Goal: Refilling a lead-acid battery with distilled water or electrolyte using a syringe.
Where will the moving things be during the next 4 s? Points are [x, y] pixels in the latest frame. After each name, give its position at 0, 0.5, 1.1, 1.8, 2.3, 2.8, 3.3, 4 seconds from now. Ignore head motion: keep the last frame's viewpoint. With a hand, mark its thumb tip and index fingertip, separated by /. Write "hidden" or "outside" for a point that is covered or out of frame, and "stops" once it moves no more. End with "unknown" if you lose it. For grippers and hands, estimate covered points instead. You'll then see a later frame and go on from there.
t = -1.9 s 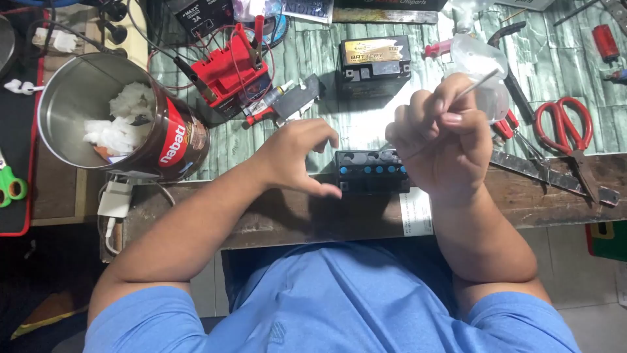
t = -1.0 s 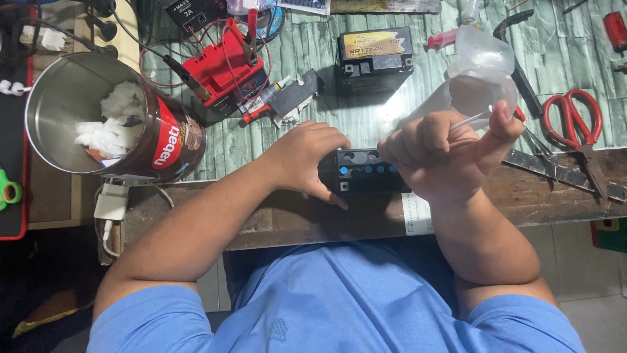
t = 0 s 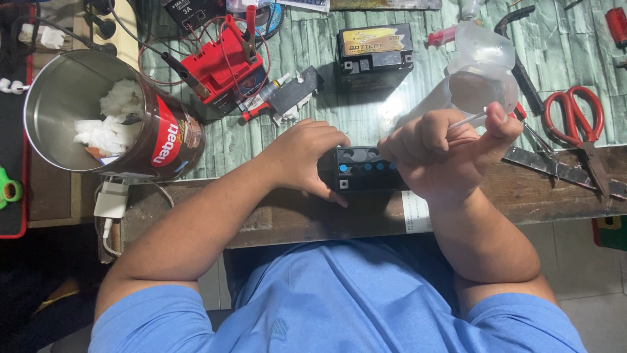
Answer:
thin clear syringe: [453, 126] [474, 123] [515, 125] [574, 131] [415, 131] [395, 130] [386, 128] [383, 128]
left hand: [343, 207]/[346, 151] [343, 207]/[345, 150] [343, 207]/[344, 152] [336, 209]/[339, 149] [337, 138]/[329, 142] [363, 154]/[362, 152] [366, 152]/[364, 153] [366, 154]/[369, 146]
right hand: [496, 108]/[446, 154] [528, 108]/[464, 152] [576, 115]/[495, 152] [592, 133]/[534, 157] [415, 134]/[393, 126] [402, 127]/[374, 110] [389, 131]/[360, 113] [389, 125]/[398, 97]

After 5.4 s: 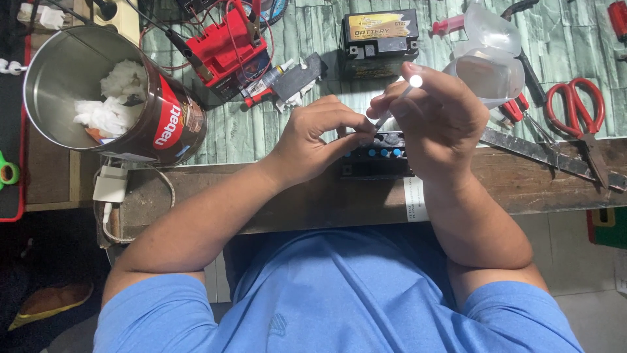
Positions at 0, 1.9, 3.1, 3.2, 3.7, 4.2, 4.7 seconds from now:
thin clear syringe: [389, 112] [555, 83] [555, 68] [551, 68] [546, 67] stops
small blue battery cap: hidden [303, 146] hidden hidden [358, 155] hidden hidden
left hand: [371, 141]/[372, 133] [307, 158]/[303, 143] [319, 129]/[319, 125] [324, 126]/[324, 123] [353, 159]/[352, 157] [354, 161]/[358, 158] [344, 169]/[354, 158]
right hand: [397, 105]/[407, 72] [616, 84]/[601, 76] [584, 54]/[573, 53] [582, 55]/[599, 44] [579, 54]/[602, 41] [570, 55]/[595, 46] [566, 55]/[593, 46]

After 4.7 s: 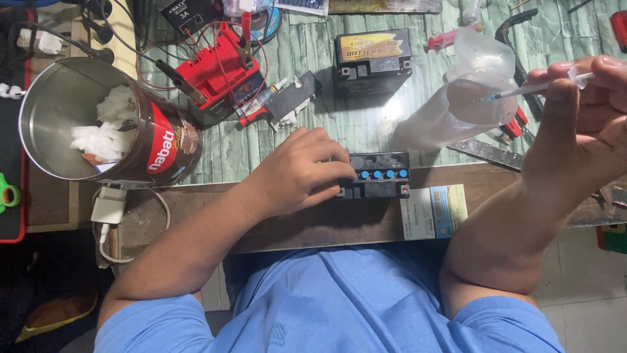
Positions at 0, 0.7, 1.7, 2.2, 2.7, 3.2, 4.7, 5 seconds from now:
thin clear syringe: [539, 87] [542, 90] [543, 93] [536, 100] [546, 95] [539, 94] [529, 94] [520, 90]
left hand: [340, 186]/[348, 176] [340, 180]/[345, 177] [335, 202]/[349, 177] [359, 182]/[366, 175] [355, 167]/[362, 175] [357, 164]/[362, 172] [368, 124]/[341, 123] [495, 109]/[495, 91]
right hand: [564, 76]/[592, 67] [573, 79]/[598, 69] [575, 84]/[584, 77] [564, 96]/[596, 86] [582, 88]/[614, 77] [576, 85]/[608, 74] [557, 82]/[591, 76] [542, 79]/[578, 73]

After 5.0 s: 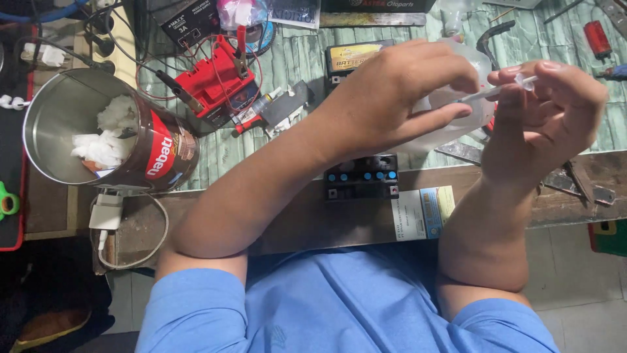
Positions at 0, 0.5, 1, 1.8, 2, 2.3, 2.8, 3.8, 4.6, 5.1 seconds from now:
thin clear syringe: [490, 93] [476, 94] [470, 103] [473, 108] [473, 108] [473, 108] [474, 107] [482, 99] [531, 91] [451, 149]
left hand: [467, 110]/[466, 93] [462, 109]/[453, 96] [461, 109]/[456, 96] [460, 110]/[452, 97] [460, 111]/[452, 98] [458, 109]/[451, 99] [457, 108]/[453, 99] [458, 110]/[452, 95] [406, 100]/[403, 76] [341, 186]/[342, 138]
right hand: [509, 83]/[539, 77] [489, 92]/[505, 81] [497, 93]/[502, 101] [525, 102]/[538, 120] [532, 101]/[542, 123] [540, 105]/[551, 125] [543, 107]/[563, 111] [508, 99]/[566, 82] [560, 93]/outside [479, 151]/[564, 157]

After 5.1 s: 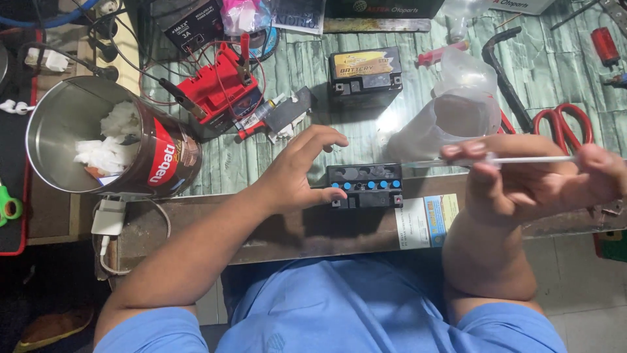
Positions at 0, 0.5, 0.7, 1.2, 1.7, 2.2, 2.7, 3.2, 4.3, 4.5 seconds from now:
thin clear syringe: [458, 162] [404, 167] [401, 169] [392, 171] [393, 171] [392, 171] [391, 171] [390, 170] [499, 147] [543, 99]
left hand: [345, 196]/[347, 146] [349, 223]/[358, 158] [349, 221]/[358, 158] [349, 219]/[358, 164] [349, 217]/[358, 164] [347, 217]/[359, 164] [348, 217]/[358, 164] [347, 216]/[359, 164] [387, 147]/[395, 97] [460, 119]/[468, 79]
right hand: [486, 164]/[576, 175] [415, 160]/[477, 165] [417, 159]/[473, 161] [402, 174]/[448, 156] [404, 176]/[439, 157] [402, 174]/[430, 158] [400, 173]/[422, 161] [397, 175]/[418, 163] [487, 152]/[522, 138] [563, 88]/[596, 85]

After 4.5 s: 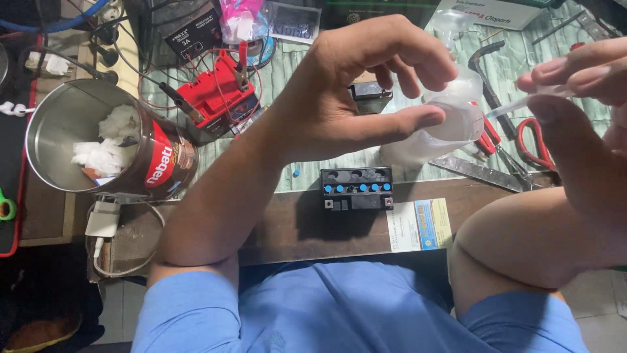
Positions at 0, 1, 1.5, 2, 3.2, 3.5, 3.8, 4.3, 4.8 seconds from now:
thin clear syringe: [519, 103] [449, 86] [449, 85] [450, 84] [453, 84] [453, 84] [454, 84] [463, 102] [435, 150]
left hand: [441, 116]/[447, 79] [442, 99]/[446, 88] [444, 101]/[445, 95] [442, 101]/[441, 99] [441, 106]/[445, 101] [442, 106]/[445, 102] [441, 106]/[443, 103] [452, 112]/[454, 99] [412, 154]/[407, 150]
right hand: [536, 93]/[565, 89] [440, 66]/[467, 66] [445, 51]/[467, 60] [448, 50]/[479, 45] [461, 40]/[510, 30] [460, 43]/[510, 35] [461, 44]/[504, 41] [480, 112]/[495, 101] [466, 152]/[491, 153]

